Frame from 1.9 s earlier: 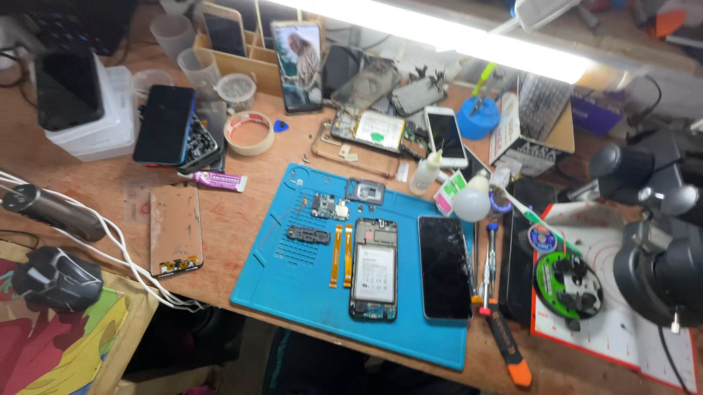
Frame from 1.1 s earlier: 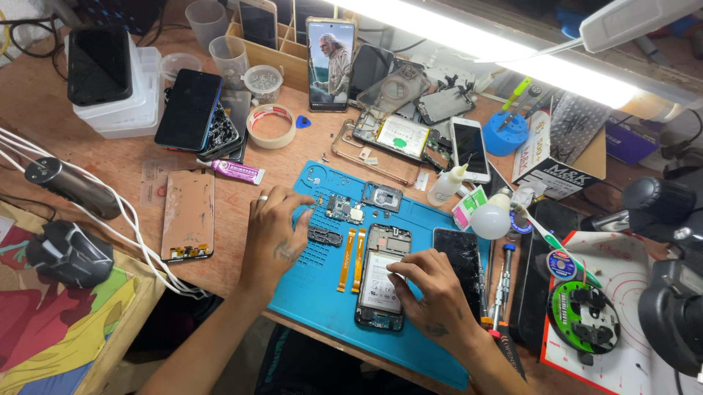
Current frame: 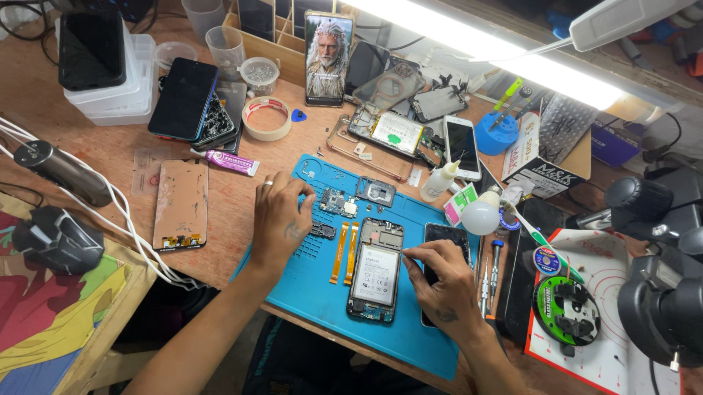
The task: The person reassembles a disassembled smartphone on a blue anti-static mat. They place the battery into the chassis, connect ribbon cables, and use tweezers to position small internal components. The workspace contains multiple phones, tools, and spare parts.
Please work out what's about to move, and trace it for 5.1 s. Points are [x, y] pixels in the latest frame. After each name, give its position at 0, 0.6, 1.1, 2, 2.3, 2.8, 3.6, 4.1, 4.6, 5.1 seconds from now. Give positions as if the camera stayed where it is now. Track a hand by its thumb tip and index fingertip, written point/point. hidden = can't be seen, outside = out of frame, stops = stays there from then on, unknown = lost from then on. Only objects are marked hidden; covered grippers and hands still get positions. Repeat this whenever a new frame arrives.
orange ribbon cable: [339, 252] [339, 252] [339, 252] [342, 252] [346, 253] [353, 246] [384, 261] [396, 263] [398, 261] [389, 257]
left hand: [315, 197]/[310, 194] outside outside [341, 283]/[332, 270] [339, 279]/[330, 271] [338, 275]/[333, 272] [376, 299]/[372, 290] [376, 298]/[372, 289] [311, 240]/[308, 235] [316, 236]/[309, 221]
right hand: [404, 262]/[406, 253] [413, 260]/[415, 251] [413, 261]/[414, 252] [407, 264]/[408, 254] [408, 262]/[409, 252] [407, 261]/[409, 253] [385, 293]/[387, 259] [385, 294]/[384, 274] [391, 283]/[392, 261] [385, 279]/[398, 239]

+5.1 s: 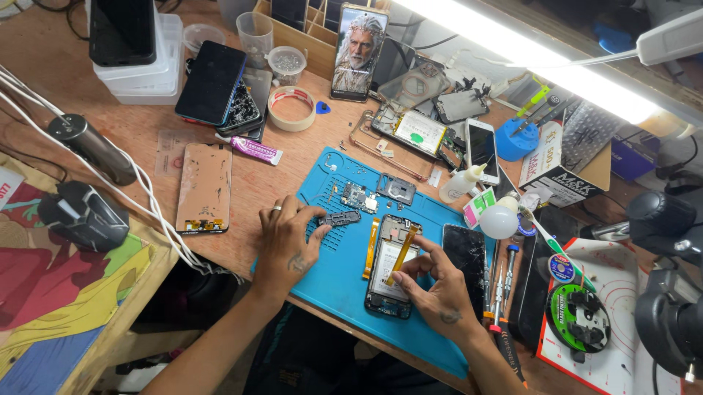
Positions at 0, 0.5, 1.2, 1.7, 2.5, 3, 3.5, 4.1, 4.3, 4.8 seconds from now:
orange ribbon cable: [402, 255] [396, 247] [349, 246] [340, 249] [340, 249] [338, 250] [333, 235] [339, 237] stops
left hand: [329, 230]/[323, 214] [326, 230]/[320, 219] [325, 228]/[318, 214] [324, 229]/[319, 214] [318, 226]/[315, 214] [359, 282]/[353, 266] [345, 280]/[344, 271] [339, 271]/[342, 264] [337, 272]/[339, 267] [312, 206]/[306, 196]
right hand: [395, 277]/[410, 238] [392, 269]/[409, 220] [350, 268]/[362, 218] [375, 269]/[375, 240] [418, 260]/[420, 242] [417, 261]/[418, 247] [416, 261]/[415, 248] [429, 257]/[427, 245] [421, 278]/[422, 264] [419, 278]/[427, 269]

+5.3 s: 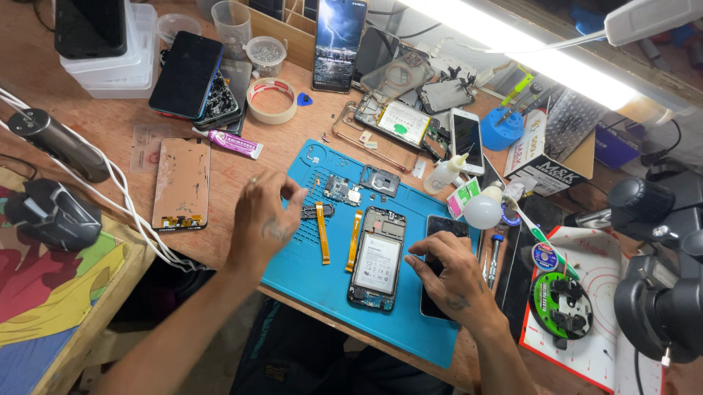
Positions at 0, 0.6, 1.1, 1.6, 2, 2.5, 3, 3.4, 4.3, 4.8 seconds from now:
left hand: [307, 194]/[297, 199] [401, 263]/[393, 268] [404, 272]/[400, 268] [399, 253]/[393, 257] [404, 257]/[402, 256] [371, 312]/[370, 295] [373, 318]/[376, 303] stops
right hand: [406, 262]/[411, 254] [406, 252]/[400, 252] [415, 246]/[408, 246] [404, 272]/[402, 269] [399, 276]/[397, 275] [399, 288]/[400, 283] [391, 291]/[395, 289] stops

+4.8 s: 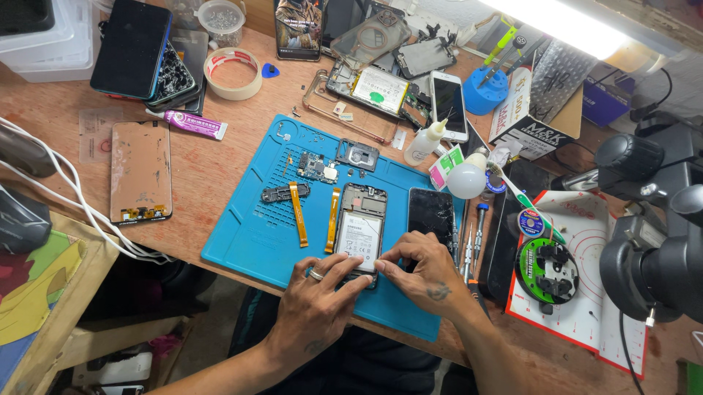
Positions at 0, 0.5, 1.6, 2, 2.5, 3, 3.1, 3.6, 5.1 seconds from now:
metal tweezers: hidden hidden hidden hidden hidden hidden hidden [548, 297] [421, 310]
left hand: [359, 297]/[367, 280] [362, 302]/[370, 283] [363, 307]/[373, 282] [360, 306]/[374, 281] [363, 305]/[375, 282] [353, 292]/[360, 272] [353, 291]/[360, 272] [353, 290]/[360, 274] [352, 285]/[353, 275]
right hand: [376, 268]/[383, 265] [375, 268]/[382, 265] [377, 266]/[383, 262] [463, 234]/[470, 217] [469, 217]/[482, 199] [469, 224]/[482, 208] [468, 227]/[482, 212] [543, 286]/[531, 256] [387, 288]/[396, 293]

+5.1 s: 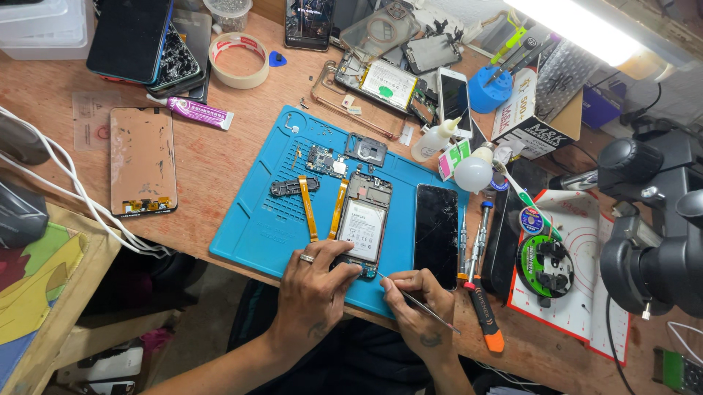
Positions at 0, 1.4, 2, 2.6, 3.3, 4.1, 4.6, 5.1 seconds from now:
metal tweezers: [421, 304] [416, 304] [416, 305] [416, 306] [422, 311] [422, 281] [382, 296] [391, 271]
left hand: [354, 279]/[355, 270] [356, 279]/[357, 271] [355, 279]/[356, 270] [354, 279]/[356, 271] [371, 291]/[372, 278] [340, 256]/[351, 246] [354, 267]/[356, 256] [353, 269]/[359, 257]
right hand: [387, 282]/[396, 287] [383, 279]/[392, 288] [382, 279]/[390, 287] [382, 279]/[391, 287] [391, 299]/[398, 294] [412, 272]/[400, 251] [385, 284]/[376, 257] [388, 266]/[394, 262]

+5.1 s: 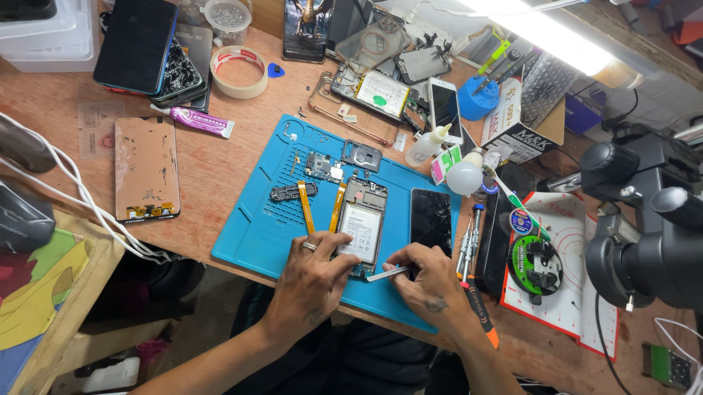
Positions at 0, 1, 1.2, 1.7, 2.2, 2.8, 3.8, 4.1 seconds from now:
metal tweezers: [388, 273] [379, 264] [380, 266] [412, 244] [384, 279] stops
left hand: [351, 273]/[357, 261] [356, 278]/[362, 267] [356, 278]/[358, 270] [348, 294]/[368, 268] [361, 304]/[371, 271] [358, 304]/[369, 270] [347, 288]/[370, 271] [348, 295]/[369, 271]
right hand: [385, 269]/[391, 265] [382, 268]/[387, 268] [382, 268]/[386, 266] [405, 253]/[415, 221] [388, 258]/[391, 244] [375, 268]/[385, 269] [376, 259]/[384, 262] [378, 253]/[386, 255]

